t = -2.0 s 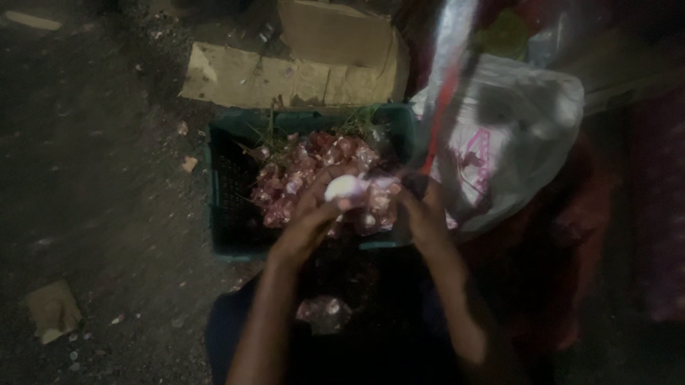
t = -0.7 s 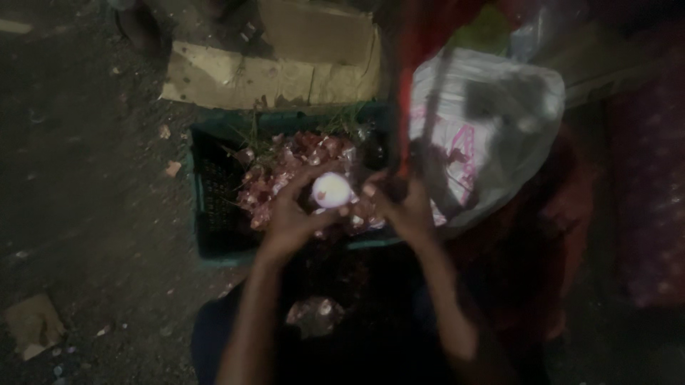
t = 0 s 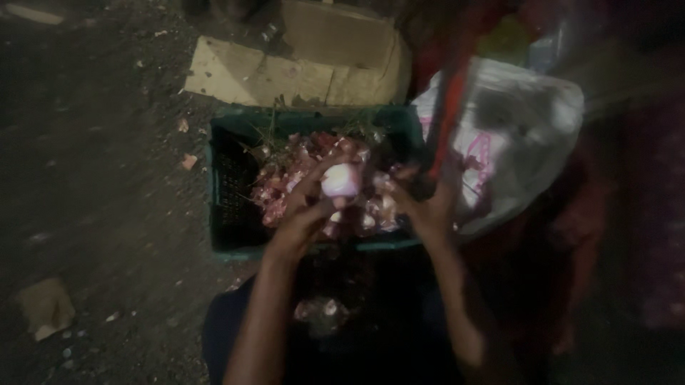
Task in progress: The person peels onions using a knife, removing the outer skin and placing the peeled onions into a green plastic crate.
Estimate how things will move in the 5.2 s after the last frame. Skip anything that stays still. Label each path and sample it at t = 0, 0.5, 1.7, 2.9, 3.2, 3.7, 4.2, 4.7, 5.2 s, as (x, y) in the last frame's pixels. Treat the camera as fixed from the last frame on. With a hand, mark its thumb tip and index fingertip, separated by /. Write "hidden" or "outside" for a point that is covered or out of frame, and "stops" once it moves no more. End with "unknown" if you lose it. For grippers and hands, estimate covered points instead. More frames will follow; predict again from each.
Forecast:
long knife with red-marked blade: (447, 112) hidden (416, 120) (397, 115) (455, 117) (348, 128) (369, 126) (390, 124) (390, 115)
pale purple peeled onion: (340, 182) (336, 176) (351, 185) (358, 194) (344, 183) (324, 171) (327, 173) (344, 182) (348, 184)
left hand: (343, 204)/(346, 159) (343, 196)/(335, 152) (354, 202)/(350, 163) (368, 211)/(359, 172) (353, 196)/(346, 169) (307, 167)/(325, 156) (326, 182)/(308, 148) (355, 193)/(334, 164) (356, 195)/(342, 169)
right hand: (391, 184)/(406, 176) (360, 206)/(373, 195) (397, 189)/(395, 181) (376, 198)/(379, 195) (400, 178)/(402, 174) (375, 197)/(377, 183) (349, 214)/(360, 190) (370, 198)/(377, 182) (371, 197)/(375, 194)

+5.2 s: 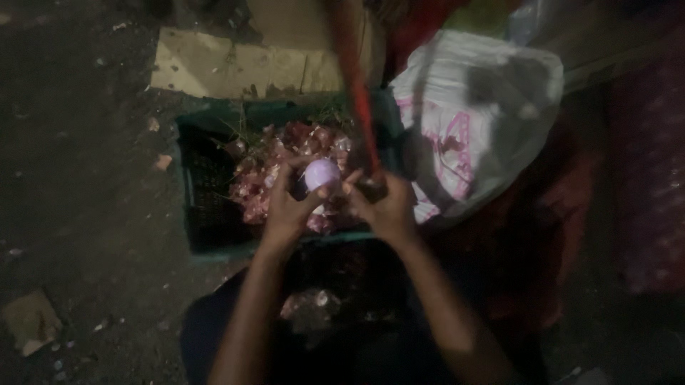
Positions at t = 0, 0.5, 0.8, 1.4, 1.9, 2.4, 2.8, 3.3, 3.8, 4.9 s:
long knife with red-marked blade: (359, 102) (357, 99) (321, 114) (375, 113) (418, 112) (470, 129) (516, 143) (577, 163) (513, 210) (299, 156)
pale purple peeled onion: (321, 176) (307, 184) (323, 193) hidden hidden hidden hidden hidden hidden hidden
reddish onion: hidden hidden hidden hidden hidden hidden hidden (506, 212) (424, 222) (298, 191)
left hand: (329, 188)/(314, 161) (270, 166)/(313, 168) (298, 168)/(323, 180) (310, 176)/(313, 164) (373, 175)/(388, 166) (367, 123)/(384, 115) (439, 150)/(453, 149) (478, 189)/(473, 182) (448, 234)/(427, 207) (255, 169)/(306, 159)
right hand: (344, 189)/(349, 186) (347, 187)/(352, 157) (320, 218)/(327, 174) outside (431, 188)/(429, 179) (443, 184)/(446, 169) (502, 197)/(500, 181) (523, 229)/(518, 204) (514, 267)/(529, 232) (339, 224)/(325, 233)

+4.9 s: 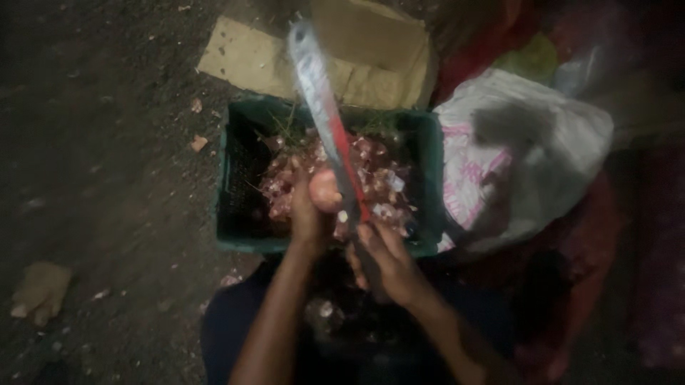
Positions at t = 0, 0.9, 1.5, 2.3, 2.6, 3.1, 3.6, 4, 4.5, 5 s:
long knife with red-marked blade: (337, 155) (332, 147) (377, 106) (319, 157) (307, 166) (332, 146) (349, 135) (464, 109) (407, 112) (326, 165)
reddish onion: (326, 189) (324, 177) (301, 161) (302, 187) (293, 187) (333, 187) (334, 174) (356, 184) (329, 169) (300, 182)
left hand: (289, 161)/(339, 159) (313, 168)/(333, 156) (300, 153)/(301, 143) (284, 161)/(302, 157) (283, 165)/(302, 160) (315, 172)/(327, 169) (318, 174)/(321, 141) (365, 197)/(354, 153) (308, 156)/(314, 144) (262, 157)/(310, 157)
right hand: (367, 228)/(349, 235) (346, 210)/(329, 217) (352, 207)/(367, 182) (340, 229)/(328, 236) (331, 243)/(317, 251) (350, 212)/(328, 226) (368, 203)/(346, 215) (382, 194)/(395, 184) (395, 183)/(386, 178) (356, 224)/(333, 234)

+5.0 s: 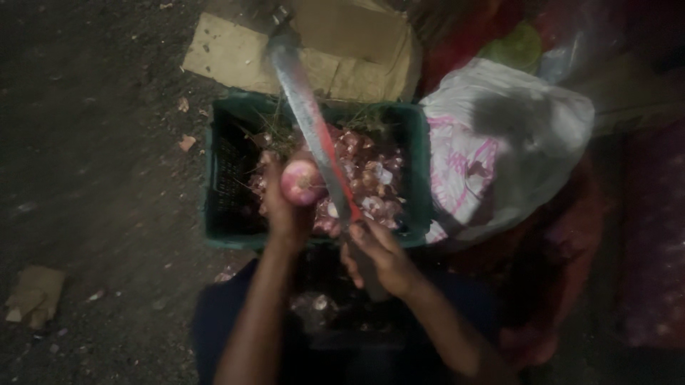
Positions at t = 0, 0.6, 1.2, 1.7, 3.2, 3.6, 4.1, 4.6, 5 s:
long knife with red-marked blade: (329, 166) (336, 154) (382, 122) (413, 124) (459, 109) (397, 108) (381, 110) (386, 109) (397, 116)
reddish onion: (302, 182) (330, 189) (342, 175) (342, 158) (350, 184) (360, 183) (356, 175) (360, 170) (366, 175)
left hand: (265, 157)/(312, 157) (301, 166)/(320, 170) (316, 161)/(346, 165) (323, 151)/(334, 140) (345, 197)/(361, 159) (359, 207)/(371, 163) (364, 197)/(350, 147) (361, 195)/(344, 143) (364, 200)/(359, 153)
right hand: (357, 225)/(335, 234) (353, 224)/(333, 240) (347, 219)/(359, 208) (364, 215)/(369, 203) (394, 177)/(405, 173) (364, 204)/(373, 174) (367, 203)/(381, 173) (383, 194)/(387, 181) (379, 200)/(380, 190)

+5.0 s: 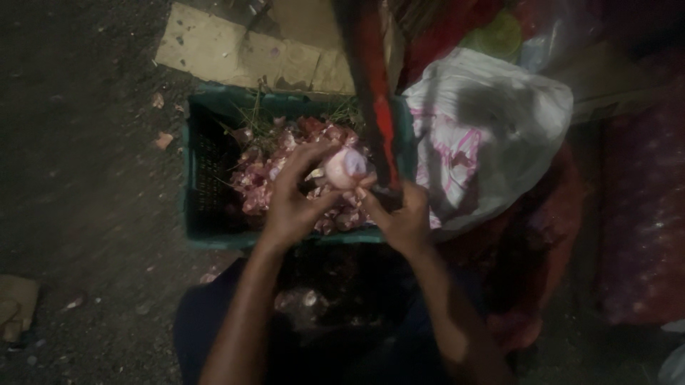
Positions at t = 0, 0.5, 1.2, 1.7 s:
long knife with red-marked blade: (377, 107) (357, 107) (314, 111) hidden
reddish onion: (348, 169) (332, 160) (313, 154) (309, 153)
left hand: (346, 195)/(339, 146) (339, 188)/(322, 140) (326, 179)/(293, 135) (327, 178)/(290, 137)
right hand: (362, 194)/(363, 184) (359, 197)/(361, 189) (355, 182)/(366, 164) (348, 190)/(352, 170)

